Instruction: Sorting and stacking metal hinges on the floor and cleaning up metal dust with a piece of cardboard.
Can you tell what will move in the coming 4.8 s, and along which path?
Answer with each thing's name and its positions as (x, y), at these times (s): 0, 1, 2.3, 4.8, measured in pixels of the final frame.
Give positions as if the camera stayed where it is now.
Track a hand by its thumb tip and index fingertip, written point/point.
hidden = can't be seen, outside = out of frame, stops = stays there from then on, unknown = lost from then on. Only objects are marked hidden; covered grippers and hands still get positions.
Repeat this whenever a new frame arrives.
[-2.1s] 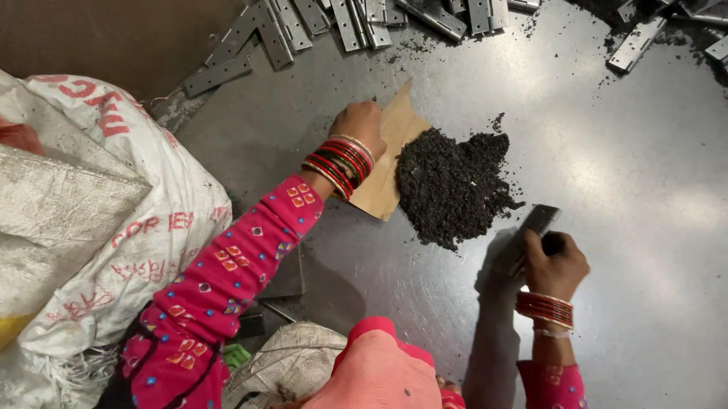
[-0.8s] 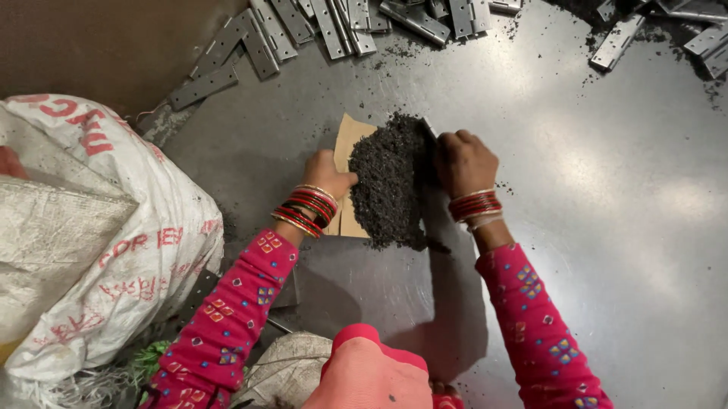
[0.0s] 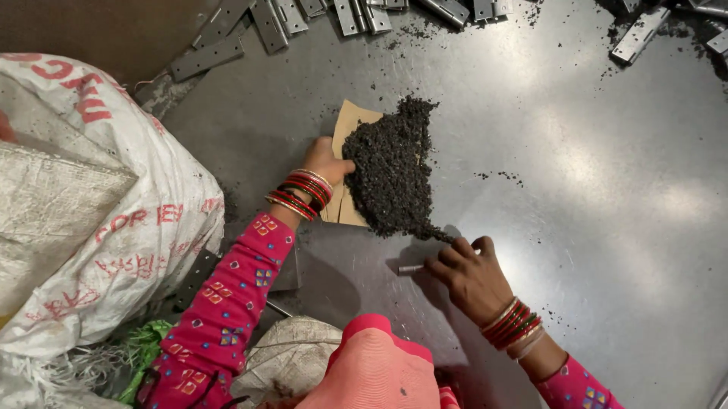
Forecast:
brown cardboard piece: (355, 165) (341, 174) (344, 185) hidden
steel hinge: (419, 268) (437, 142) (402, 173) hidden
pile of dark metal dust: (390, 170) (374, 174) (370, 184) outside
left hand: (351, 164)/(340, 151) (337, 174)/(331, 162) (344, 184)/(335, 174) unknown
right hand: (446, 268)/(430, 261) (460, 146)/(444, 139) (404, 165)/(406, 165) unknown

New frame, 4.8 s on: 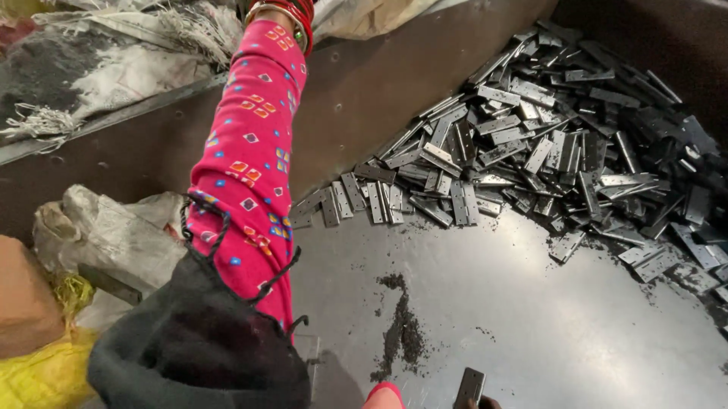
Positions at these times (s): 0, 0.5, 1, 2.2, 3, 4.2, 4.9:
brown cardboard piece: hidden hidden (302, 137) (353, 228) (345, 238) (358, 280) (358, 280)
steel hinge: hidden outside (464, 396) (382, 302) (418, 275) (430, 320) (454, 340)
steel hinge: (307, 204) (307, 204) (307, 204) (307, 204) (307, 204) (309, 210) (416, 240)
pile of dark metal dust: (400, 329) (400, 329) (400, 329) (392, 256) hidden (432, 291) (432, 291)

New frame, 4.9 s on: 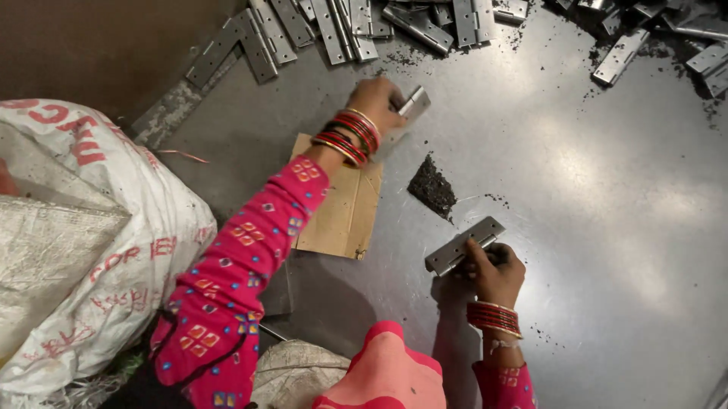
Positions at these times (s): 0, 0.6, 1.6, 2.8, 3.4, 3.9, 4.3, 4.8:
brown cardboard piece: (339, 207) (339, 207) (339, 207) (339, 207) (339, 207) (332, 213) (334, 198) outside
steel hinge: (464, 247) (444, 221) (487, 226) (432, 238) (384, 256) (468, 283) (455, 281) (447, 280)
steel hinge: (404, 117) (437, 194) (385, 233) (410, 238) (358, 273) (463, 297) (451, 299) (443, 300)
pile of dark metal dust: (432, 187) (430, 221) (320, 222) (320, 222) (320, 222) (328, 215) (329, 202) outside
left hand: (398, 120)/(395, 103) (431, 199)/(431, 185) (392, 227)/(382, 214) (415, 222)/(401, 215) (360, 243)/(352, 230) (298, 203)/(268, 182) (293, 213)/(292, 190) outside
right hand: (470, 240)/(476, 249) (449, 216)/(454, 221) (486, 220)/(495, 215) (434, 231)/(440, 227) (388, 251)/(390, 246) (459, 282)/(471, 281) (448, 277)/(465, 272) (443, 277)/(460, 271)

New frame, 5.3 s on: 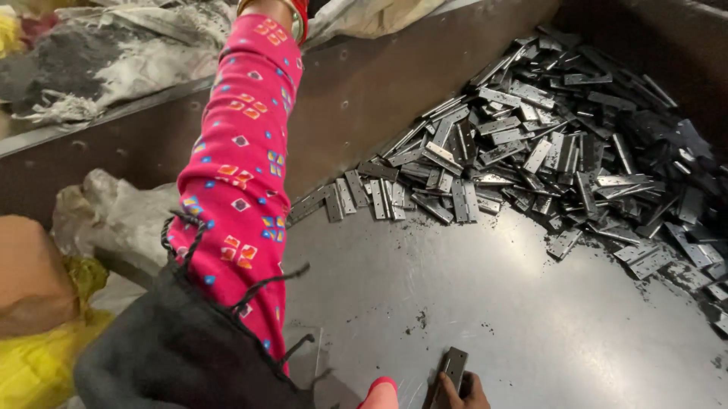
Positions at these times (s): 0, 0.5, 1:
brown cardboard piece: (271, 54) (270, 22) (350, 225)
steel hinge: (450, 375) (445, 376) (457, 345)
steel hinge: (447, 374) (442, 375) (454, 344)
left hand: (217, 3)/outside outside (326, 224)/(318, 208)
right hand: (442, 376)/(457, 373) (442, 368)/(457, 370) (451, 350)/(467, 344)

